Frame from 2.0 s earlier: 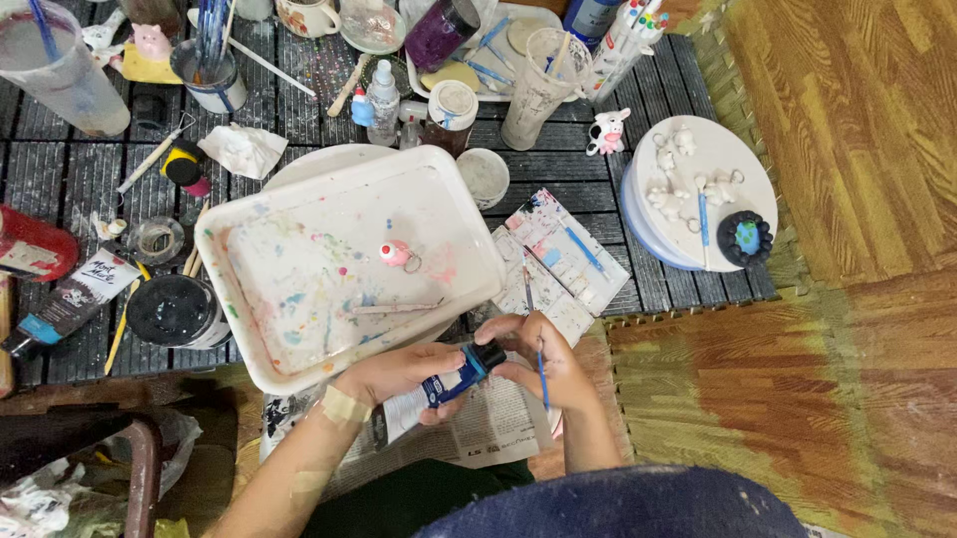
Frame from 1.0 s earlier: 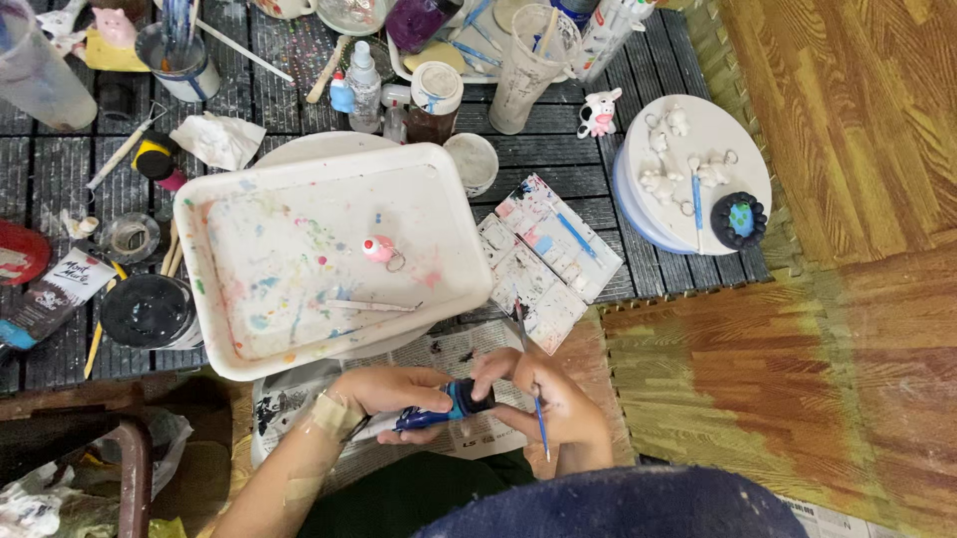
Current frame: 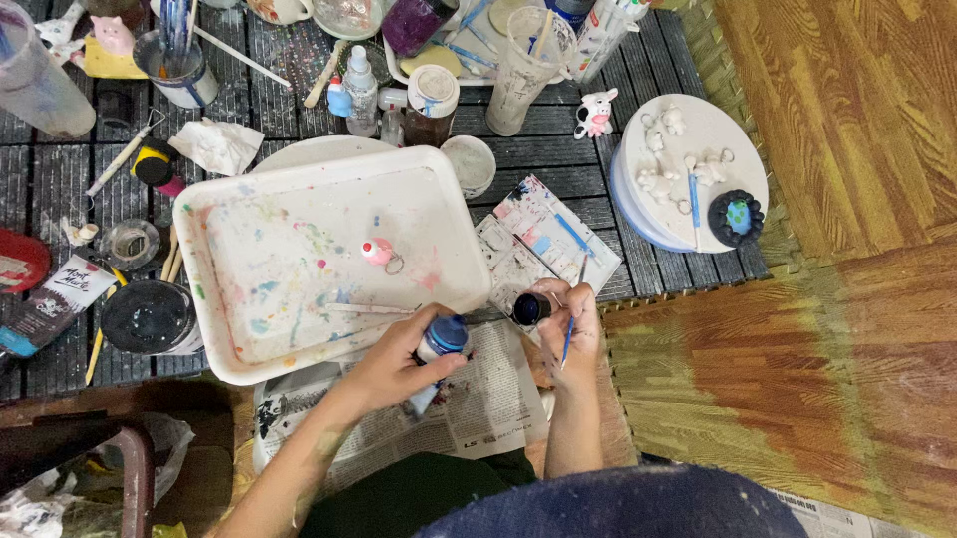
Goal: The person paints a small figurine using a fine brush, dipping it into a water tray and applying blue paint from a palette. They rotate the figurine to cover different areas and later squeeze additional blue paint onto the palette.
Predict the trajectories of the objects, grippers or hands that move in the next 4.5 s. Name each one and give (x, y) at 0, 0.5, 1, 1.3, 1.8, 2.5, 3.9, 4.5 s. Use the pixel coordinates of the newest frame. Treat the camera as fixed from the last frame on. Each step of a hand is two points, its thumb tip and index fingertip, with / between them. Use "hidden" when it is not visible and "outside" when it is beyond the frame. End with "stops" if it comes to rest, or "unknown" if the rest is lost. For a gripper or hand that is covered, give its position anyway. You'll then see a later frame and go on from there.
blue paint tube: (435, 353) (433, 343) (410, 348) (416, 353) (423, 354) (418, 349) (423, 329) (423, 328)
black tube cap: (529, 308) (480, 330) (448, 314) (450, 315) (451, 314) (447, 311) (457, 315) (459, 316)
fine blue paintbrush: (573, 317) (522, 331) (547, 368) (530, 372) (529, 372) (553, 342) (592, 250) (585, 244)
left hand: (459, 364)/(453, 328) (478, 355)/(448, 326) (452, 332)/(412, 325) (453, 330)/(419, 324) (454, 331)/(423, 327) (450, 327)/(419, 323) (459, 333)/(438, 304) (459, 334)/(436, 306)
right hand: (541, 319)/(567, 316) (495, 343)/(513, 332) (535, 345)/(538, 349) (505, 356)/(511, 353) (502, 357)/(508, 350) (551, 333)/(539, 332) (574, 243)/(576, 243) (567, 240)/(570, 243)

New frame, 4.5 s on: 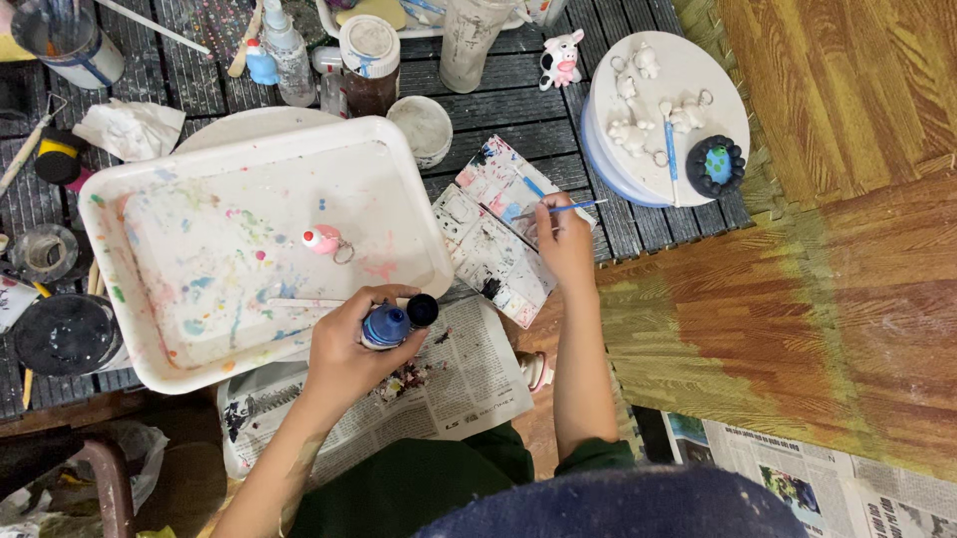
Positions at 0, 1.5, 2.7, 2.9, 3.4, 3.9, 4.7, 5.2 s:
fine blue paintbrush: (559, 209) (560, 197) (558, 197) (557, 197) (575, 206) (578, 215) (576, 215) (570, 215)

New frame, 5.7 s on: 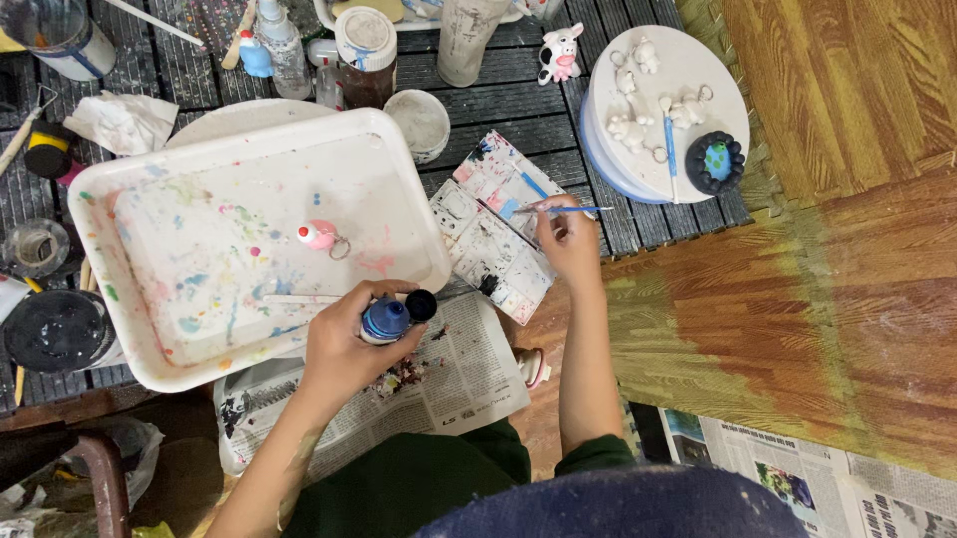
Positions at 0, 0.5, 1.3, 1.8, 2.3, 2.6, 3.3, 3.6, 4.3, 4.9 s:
blue paint tube: (384, 323) (385, 324) (382, 325) (384, 325) (256, 294) (130, 180) (204, 118) (218, 126) stops
black tube cap: (420, 305) (421, 306) (418, 307) (419, 308) (325, 261) (174, 126) (221, 59) (236, 64) stops
fine blue paintbrush: (564, 211) (569, 210) (568, 218) (566, 213) (510, 174) (397, 109) (359, 91) stops
left hand: (422, 329)/(402, 292) (423, 329)/(403, 291) (422, 329)/(399, 295) (422, 330)/(402, 293) (323, 301)/(286, 273) (178, 144)/(159, 121) (208, 60)/(207, 66) (221, 66)/(227, 73) stops
right hand: (541, 212)/(545, 206) (544, 211)/(549, 205) (543, 215)/(546, 210) (542, 213)/(546, 211) (489, 170)/(485, 168) (373, 108)/(377, 107) (330, 93)/(334, 85) stops

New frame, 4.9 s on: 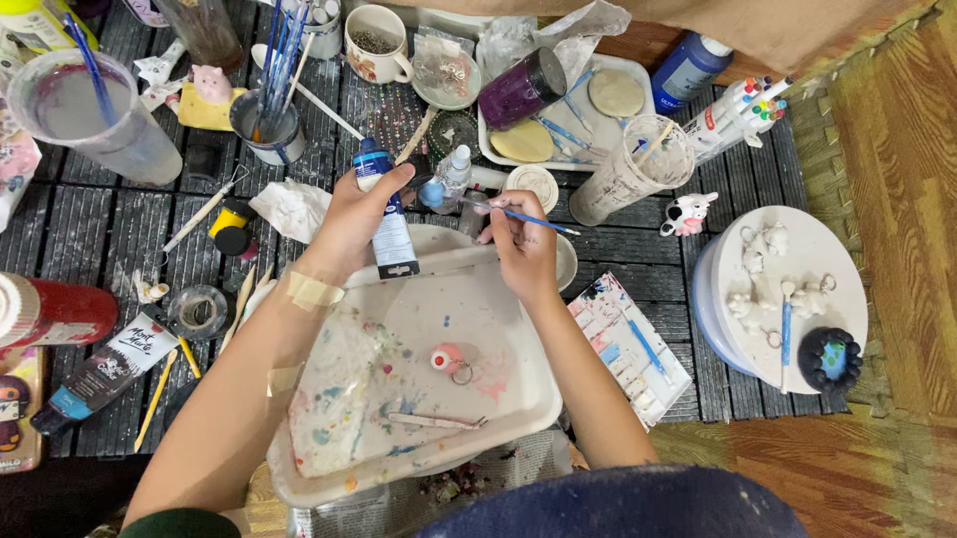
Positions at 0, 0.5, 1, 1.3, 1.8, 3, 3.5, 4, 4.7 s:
blue paint tube: (386, 214) (375, 209) (425, 363) (448, 408) (452, 407) (448, 395) (451, 404) (452, 403) (450, 414)
black tube cap: (416, 169) (405, 165) (466, 336) (490, 375) (490, 375) (485, 367) (488, 372) (489, 369) (488, 386)
fine blue paintbrush: (517, 214) (559, 228) (589, 391) (590, 438) (575, 439) (594, 381) (578, 430) (574, 431) (587, 377)
left hand: (407, 170)/(405, 170) (400, 162)/(391, 151) (461, 369)/(450, 335) (463, 405)/(464, 374) (462, 410)/(466, 377) (463, 398)/(460, 366) (462, 403)/(463, 373) (464, 401)/(463, 371) (470, 419)/(468, 379)
right hand: (493, 211)/(495, 205) (551, 227)/(550, 222) (586, 378)/(586, 373) (568, 428)/(575, 416) (551, 416)/(558, 410) (603, 380)/(588, 373) (562, 419)/(567, 405) (551, 416)/(558, 403) (597, 375)/(586, 364)

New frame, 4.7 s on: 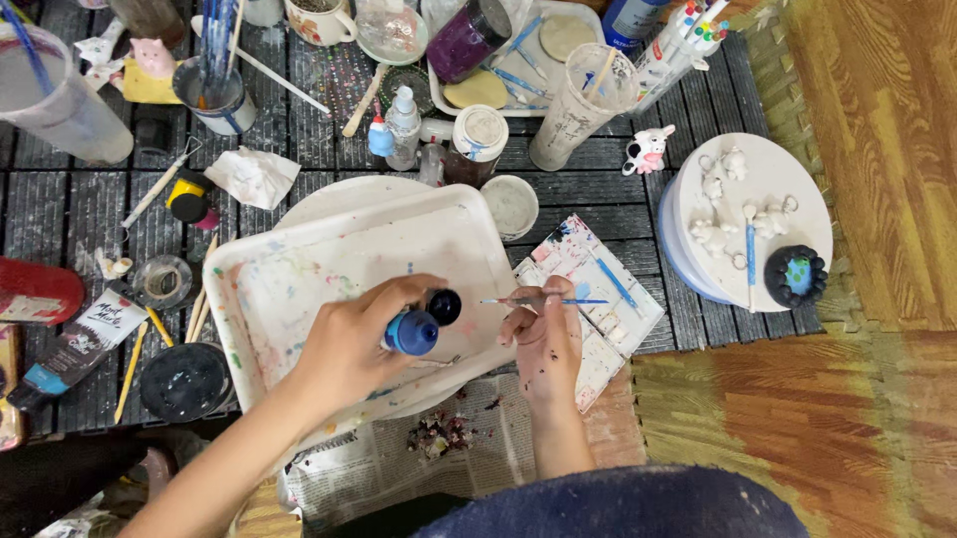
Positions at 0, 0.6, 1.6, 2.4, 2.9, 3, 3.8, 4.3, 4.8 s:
blue paint tube: (408, 335) (463, 353) stops
black tube cap: (443, 306) (505, 343) (509, 355) stops
fine blue paintbrush: (546, 300) (653, 331) (641, 316) (639, 304) (643, 292) (642, 292) (634, 298) (637, 325) (641, 319)
left hand: (430, 340)/(422, 300) (503, 362)/(491, 335) (503, 373)/(495, 353) (504, 373)/(502, 343) (502, 374)/(497, 347) (500, 374)/(492, 352) (501, 375)/(494, 352) (501, 375)/(499, 348) (500, 375)/(492, 353)
right hand: (555, 298)/(544, 289) (632, 323)/(644, 319) (617, 307)/(624, 306) (618, 298)/(628, 296) (621, 288)/(632, 284) (619, 290)/(630, 285) (615, 299)/(626, 295) (614, 316)/(622, 314) (612, 308)/(622, 309)

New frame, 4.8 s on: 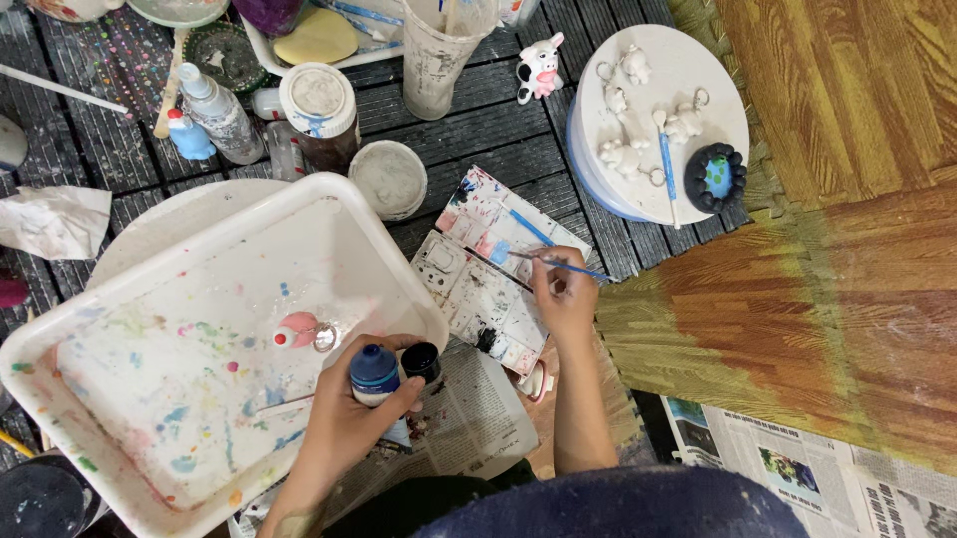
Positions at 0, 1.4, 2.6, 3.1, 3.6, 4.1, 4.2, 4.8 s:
blue paint tube: (374, 378) (375, 380) (396, 391) (399, 390) (393, 381) (388, 376) stops
fine blue paintbrush: (562, 265) (578, 264) (525, 378) (536, 359) (538, 312) (571, 266) (559, 264) (549, 265)
left hand: (417, 383)/(404, 360) (421, 382)/(405, 355) (439, 376)/(406, 361) stops
right hand: (531, 260)/(542, 258) (555, 247)/(554, 260) (479, 362)/(484, 355) (501, 352)/(494, 347) (536, 302)/(520, 311) (545, 252)/(546, 255) (534, 255)/(535, 256) (525, 257)/(529, 253)

